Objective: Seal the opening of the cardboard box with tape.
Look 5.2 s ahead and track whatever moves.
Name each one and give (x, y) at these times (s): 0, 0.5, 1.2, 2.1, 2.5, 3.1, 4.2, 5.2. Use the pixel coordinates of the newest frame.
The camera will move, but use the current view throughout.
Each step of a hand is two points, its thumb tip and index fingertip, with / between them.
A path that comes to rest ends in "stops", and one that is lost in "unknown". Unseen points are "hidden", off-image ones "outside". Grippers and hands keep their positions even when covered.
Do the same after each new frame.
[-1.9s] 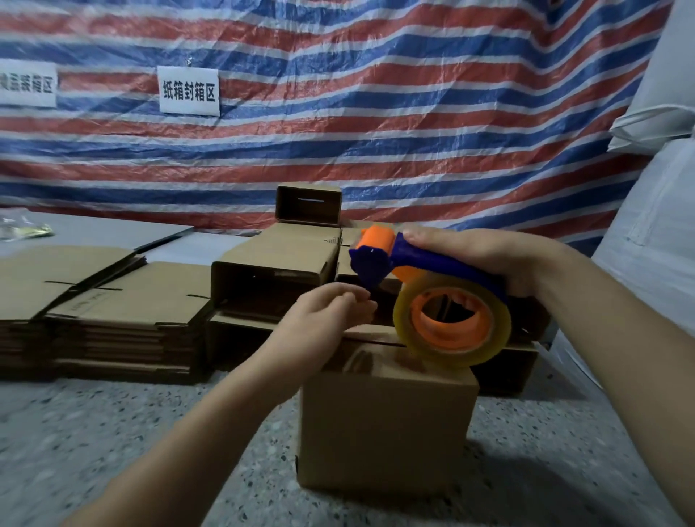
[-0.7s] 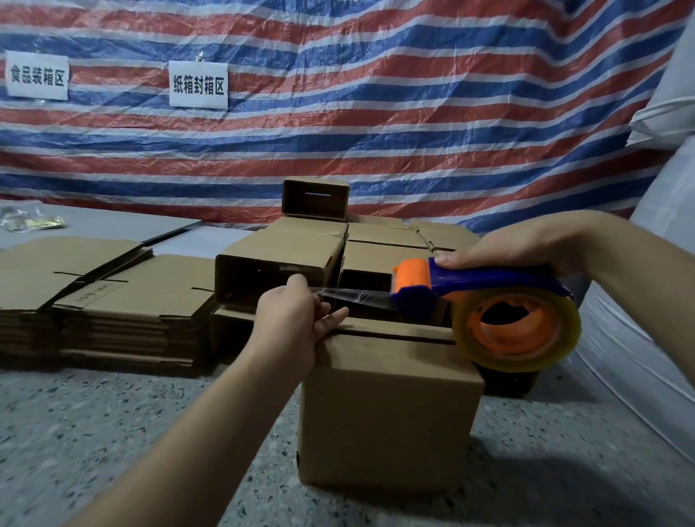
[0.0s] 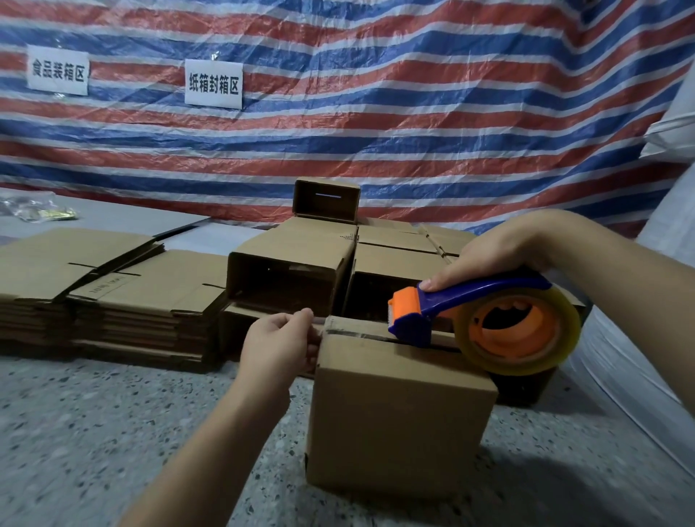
blue and orange tape dispenser: (494, 313) (486, 314) (490, 314) (568, 339) (601, 339) (612, 374) (586, 466) (586, 466)
left hand: (307, 311)/(317, 328) (311, 323)/(315, 357) (305, 322)/(306, 319) (394, 345)/(373, 310) (462, 397)/(428, 329) (505, 410)/(477, 331) (510, 409)/(494, 340) (499, 379)/(478, 321)
right hand: (424, 290)/(461, 300) (416, 291)/(457, 301) (414, 290)/(452, 301) (485, 314)/(523, 323) (518, 315)/(547, 324) (525, 334)/(560, 359) (527, 342)/(524, 385) (505, 348)/(456, 327)

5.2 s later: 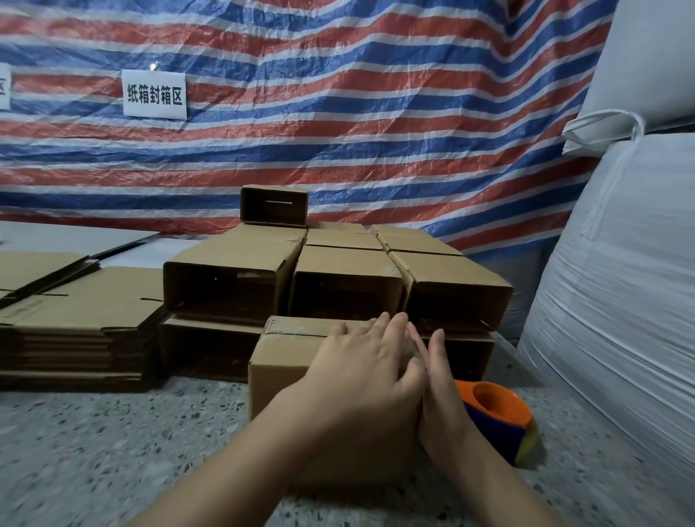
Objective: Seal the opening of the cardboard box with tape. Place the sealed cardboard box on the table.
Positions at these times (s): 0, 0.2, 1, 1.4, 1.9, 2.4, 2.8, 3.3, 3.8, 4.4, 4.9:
brown cardboard box: (335, 402) (337, 403) (319, 433) (317, 439) (358, 222) (357, 174) (348, 197) (340, 209) stops
left hand: (420, 356)/(406, 306) (419, 324)/(403, 278) (270, 357)/(269, 377) (242, 377)/(248, 383) (314, 158)/(279, 135) (324, 162)/(330, 146) (317, 188)/(326, 178) (328, 188)/(317, 166) (324, 134)/(302, 159) (130, 245)/(117, 231) (131, 337)/(125, 308)
right hand: (428, 328)/(392, 316) (439, 339)/(400, 334) (376, 346)/(390, 365) (382, 381)/(373, 400) (426, 197)/(415, 200) (383, 155)/(381, 162) (371, 184)/(369, 188) (368, 176)/(375, 183) (389, 148)/(382, 160) (302, 214)/(302, 244) (287, 254)/(289, 282)

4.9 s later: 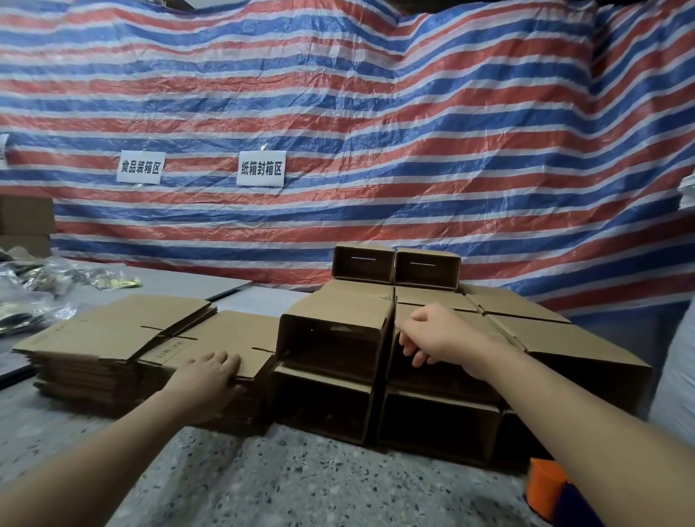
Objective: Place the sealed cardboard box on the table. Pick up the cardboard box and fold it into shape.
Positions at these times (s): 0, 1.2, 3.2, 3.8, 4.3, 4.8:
brown cardboard box: (217, 340) (219, 299) (449, 468) (458, 489) (462, 489) (470, 484)
left hand: (246, 381)/(241, 353) (218, 298)/(227, 294) (377, 351)/(402, 349) (375, 347)/(398, 355) (364, 356)/(408, 388) (374, 373)/(411, 400)
right hand: (397, 315)/(397, 343) (393, 323)/(396, 348) (542, 360)/(540, 376) (514, 363)/(492, 393) (538, 364)/(481, 397) (548, 386)/(497, 405)

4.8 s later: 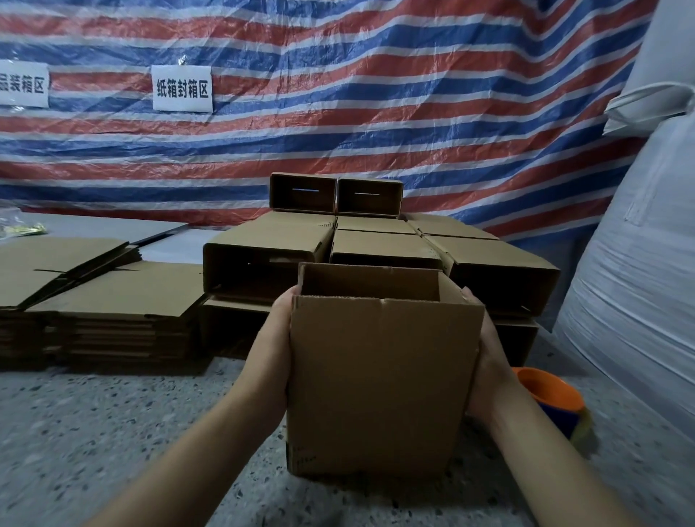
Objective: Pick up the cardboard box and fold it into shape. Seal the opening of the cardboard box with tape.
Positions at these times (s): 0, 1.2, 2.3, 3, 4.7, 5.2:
blue and orange tape dispenser: (547, 398) (547, 398) (547, 398) (547, 398) (440, 269) (443, 267)
brown cardboard box: (382, 375) (380, 381) (377, 388) stops
left hand: (298, 290)/(333, 310) (274, 277)/(334, 305) (314, 312)/(306, 263) (427, 351)/(414, 303) unknown
right hand: (468, 290)/(420, 310) (441, 309)/(438, 344) (438, 322)/(419, 286) (436, 312)/(416, 319) (398, 220)/(396, 229) (399, 224)/(396, 234)

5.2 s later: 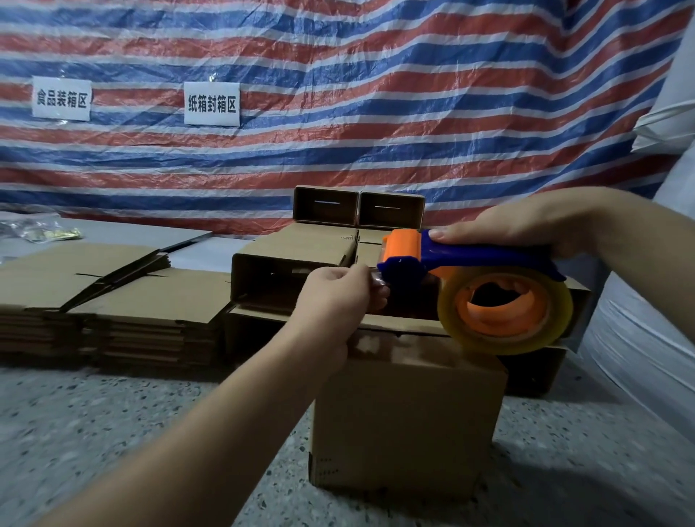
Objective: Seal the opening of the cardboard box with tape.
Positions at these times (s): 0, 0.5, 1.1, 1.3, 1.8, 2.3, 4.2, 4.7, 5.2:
blue and orange tape dispenser: (483, 288) (486, 285) (465, 292) (464, 293) (463, 296) (463, 298) hidden hidden (576, 390)
brown cardboard box: (406, 410) (406, 410) (406, 410) (406, 410) (406, 410) (404, 406) (400, 407) (393, 403) (390, 401)
right hand: (428, 240)/(424, 250) (426, 256)/(444, 268) (402, 268)/(430, 274) (401, 268)/(429, 275) (399, 270)/(421, 273) (399, 272)/(421, 274) unknown

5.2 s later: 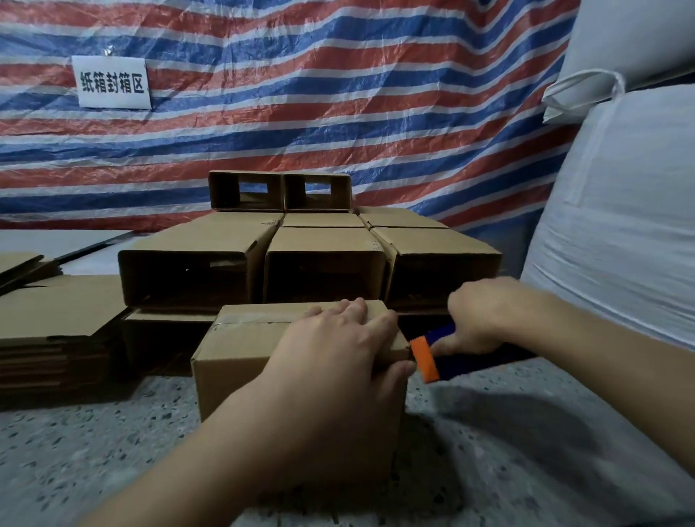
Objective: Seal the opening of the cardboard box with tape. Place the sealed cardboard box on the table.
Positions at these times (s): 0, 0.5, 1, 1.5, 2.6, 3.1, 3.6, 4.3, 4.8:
blue and orange tape dispenser: (478, 353) (462, 378) (476, 405) (476, 405) (476, 405) (476, 405) hidden hidden hidden
brown cardboard box: (302, 393) (304, 395) (301, 396) (314, 397) (299, 417) (268, 205) (233, 155) (236, 195) (206, 178)
left hand: (416, 357)/(403, 298) (418, 359)/(402, 301) (419, 357)/(396, 294) (344, 317)/(320, 242) (190, 356)/(200, 370) (140, 123)/(172, 144) (178, 117)/(189, 134) (187, 158)/(192, 182) (129, 112)/(141, 145)
right hand: (427, 350)/(470, 332) (424, 378)/(467, 393) (414, 246)/(378, 249) (424, 309)/(394, 291) (380, 352)/(372, 363) (373, 126)/(329, 160) (277, 126)/(275, 143) (276, 165)/(274, 174) (275, 122)/(270, 142)

